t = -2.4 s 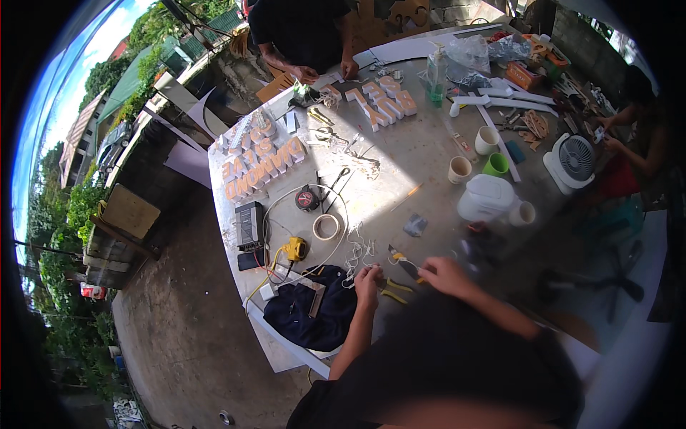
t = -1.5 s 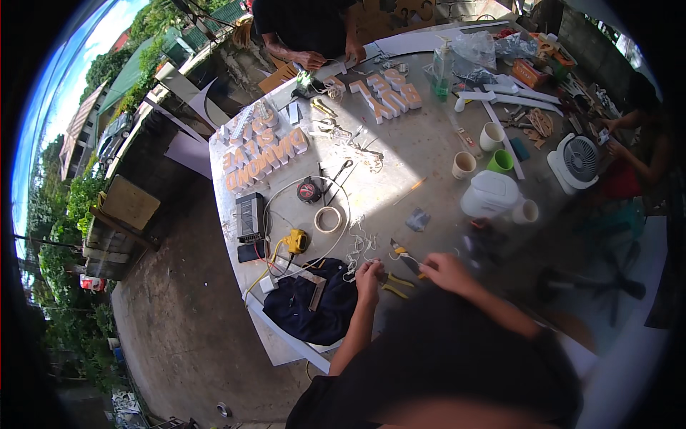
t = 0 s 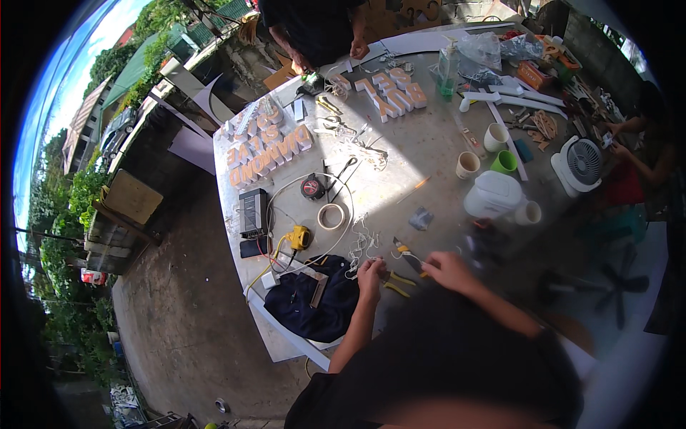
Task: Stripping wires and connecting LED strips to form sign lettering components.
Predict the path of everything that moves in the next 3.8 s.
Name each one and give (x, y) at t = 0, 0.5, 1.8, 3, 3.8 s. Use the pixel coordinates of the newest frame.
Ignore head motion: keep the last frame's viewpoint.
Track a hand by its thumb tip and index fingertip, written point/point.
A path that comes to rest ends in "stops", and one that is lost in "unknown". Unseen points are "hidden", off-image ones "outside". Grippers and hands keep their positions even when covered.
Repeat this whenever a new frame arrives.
left hand: (380, 260)/(381, 257) (381, 260)/(382, 257) (382, 261)/(383, 259) (378, 264)/(379, 262) (377, 277)/(377, 275)

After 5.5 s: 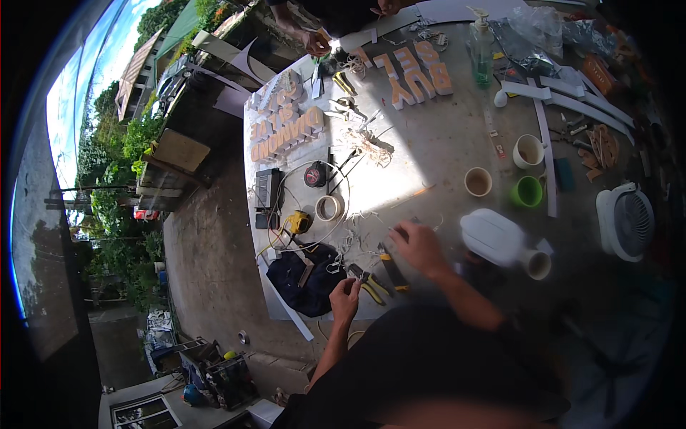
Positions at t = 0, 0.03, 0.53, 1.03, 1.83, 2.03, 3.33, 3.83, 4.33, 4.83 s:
short white LED strip piece: (413, 221) (413, 221) (440, 211) (421, 201) (416, 213) (412, 210) (416, 216) (413, 212) (416, 217) (426, 223)
left hand: (357, 281)/(354, 280) (356, 280)/(353, 279) (307, 153)/(307, 153) (333, 93)/(325, 89) (341, 55)/(335, 45) (347, 63)/(341, 54) (350, 174)/(347, 173) (365, 244)/(361, 238) (370, 265)/(366, 259) (369, 285)/(366, 279)
right hand: (393, 232)/(398, 232) (393, 232)/(398, 231) (405, 213)/(412, 213) (411, 202)/(419, 197) (382, 145)/(391, 141) (382, 137)/(390, 132) (415, 196)/(421, 190) (410, 203)/(416, 197) (417, 227)/(424, 220) (423, 289)/(430, 283)

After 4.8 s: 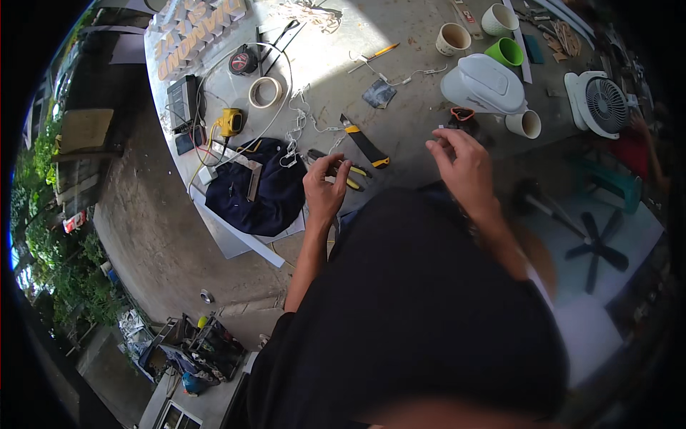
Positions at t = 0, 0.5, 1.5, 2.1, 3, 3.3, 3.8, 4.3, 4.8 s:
tangled white LED module string: (304, 127) (296, 137) (292, 137) (301, 126) stops
yellow and black utility knife: (364, 143) (364, 143) (364, 143) (374, 136) (400, 121) (407, 130) stops
left hand: (348, 162)/(341, 156) (324, 175)/(319, 167) (329, 184)/(321, 177) (332, 152)/(327, 149) (325, 197)/(307, 190) (331, 205)/(316, 201) (335, 211)/(322, 207) stops
right hand: (433, 144)/(439, 136) (401, 335)/(405, 333) (353, 181)/(359, 162) (380, 158)/(388, 143) (403, 135)/(411, 115) (377, 46)/(384, 45) outside outside outside/(363, 1)

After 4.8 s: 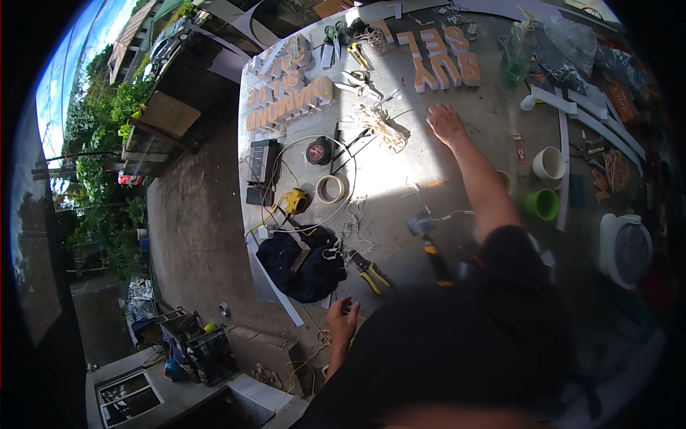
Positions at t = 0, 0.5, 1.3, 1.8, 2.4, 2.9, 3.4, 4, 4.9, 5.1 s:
long coiled white wire: (373, 40) (373, 40) (373, 40) (367, 41) (334, 50) (267, 313) (309, 332) (313, 306) (333, 298) (344, 304)
short white wire piece: (426, 100) (405, 88) hidden hidden outside (207, 364) (283, 335) (308, 323) (355, 307) (366, 313)
left hand: (357, 304)/(350, 299) (353, 315)/(347, 311) (357, 358)/(354, 360) (364, 357)/(361, 360) (353, 342)/(352, 343) (312, 294)/(284, 245) (251, 276)/(259, 251) (331, 330)/(343, 318) (328, 300)/(337, 292) (339, 306)/(347, 296)
right hand: (432, 119)/(434, 120) (410, 97)/(411, 98) (381, 65)/(377, 51) (381, 66)/(384, 58) outside (107, 363)/(75, 315) unknown

